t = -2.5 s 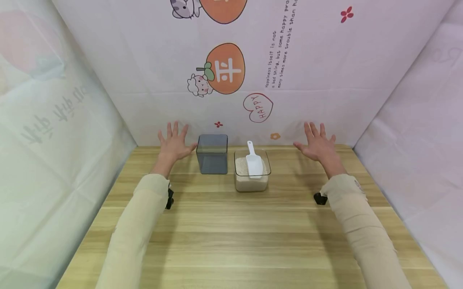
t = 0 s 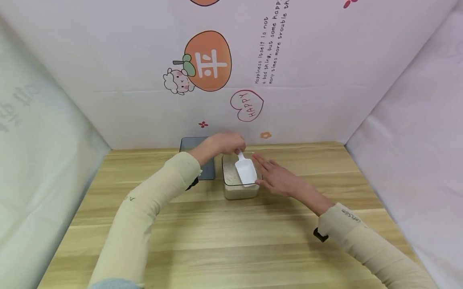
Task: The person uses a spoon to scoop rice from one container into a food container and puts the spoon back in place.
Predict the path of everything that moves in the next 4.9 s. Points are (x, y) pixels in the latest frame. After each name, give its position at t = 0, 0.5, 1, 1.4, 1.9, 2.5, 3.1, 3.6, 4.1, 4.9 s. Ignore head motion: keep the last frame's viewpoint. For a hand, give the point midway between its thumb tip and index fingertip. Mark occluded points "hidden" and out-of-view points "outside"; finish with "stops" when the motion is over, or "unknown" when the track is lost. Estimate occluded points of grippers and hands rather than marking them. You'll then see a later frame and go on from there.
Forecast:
white plastic scoop: (245, 169) (243, 168) (239, 164) (232, 162) (233, 164) (235, 167) (237, 172) (235, 175) (233, 177) (230, 171)
left hand: (244, 154) (233, 155) (227, 154) (225, 155) (234, 155) (235, 160) (232, 173) (230, 178) (227, 180) (222, 180)

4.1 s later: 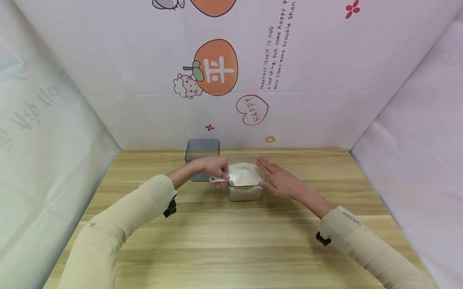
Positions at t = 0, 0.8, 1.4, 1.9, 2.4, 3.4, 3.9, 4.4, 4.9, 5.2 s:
white plastic scoop: (237, 177) (235, 172) (232, 168) (224, 164) (210, 155) (188, 148) stops
left hand: (231, 181) (227, 180) (225, 176) (218, 173) (204, 165) (184, 158) stops

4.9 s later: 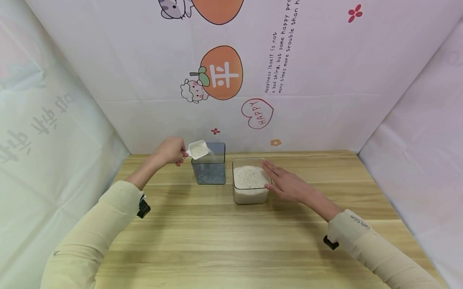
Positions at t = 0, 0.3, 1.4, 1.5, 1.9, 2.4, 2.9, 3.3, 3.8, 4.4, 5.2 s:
white plastic scoop: (196, 150) (197, 150) (199, 150) (199, 150) (200, 149) (202, 146) (217, 153) (230, 158) (243, 159) (249, 170) (245, 175)
left hand: (189, 158) (189, 159) (192, 156) (192, 156) (191, 155) (193, 152) (210, 158) (223, 160) (236, 163) (245, 172) (243, 178)

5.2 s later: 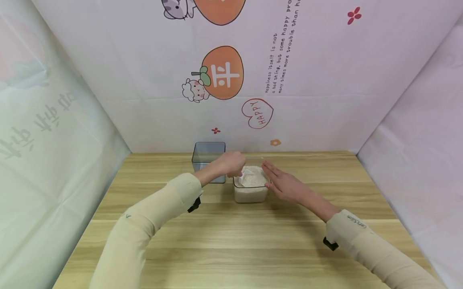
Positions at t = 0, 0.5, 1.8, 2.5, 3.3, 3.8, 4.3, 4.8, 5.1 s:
white plastic scoop: (245, 173) (244, 177) (236, 167) (229, 164) (207, 157) (200, 153) stops
left hand: (243, 176) (240, 177) (228, 172) (221, 169) (201, 164) (194, 159) stops

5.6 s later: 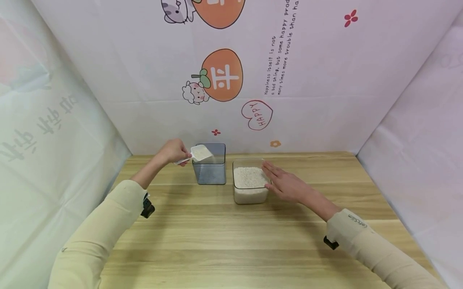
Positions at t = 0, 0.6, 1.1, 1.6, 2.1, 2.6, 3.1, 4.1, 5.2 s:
white plastic scoop: (198, 153) (199, 153) (200, 153) (200, 153) (201, 153) (203, 151) (212, 149) (243, 165) (249, 173)
left hand: (193, 160) (194, 159) (195, 159) (195, 159) (196, 156) (196, 155) (204, 154) (234, 167) (247, 172)

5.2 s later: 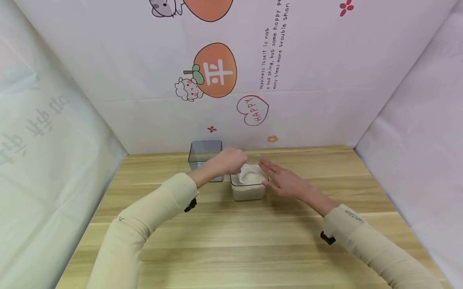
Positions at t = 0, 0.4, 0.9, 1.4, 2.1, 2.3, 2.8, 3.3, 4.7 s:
white plastic scoop: (246, 170) (246, 172) (245, 177) (242, 176) (237, 173) (236, 172) (229, 168) (220, 166) (191, 156)
left hand: (244, 170) (243, 175) (239, 179) (235, 179) (229, 178) (228, 178) (221, 176) (212, 175) (186, 163)

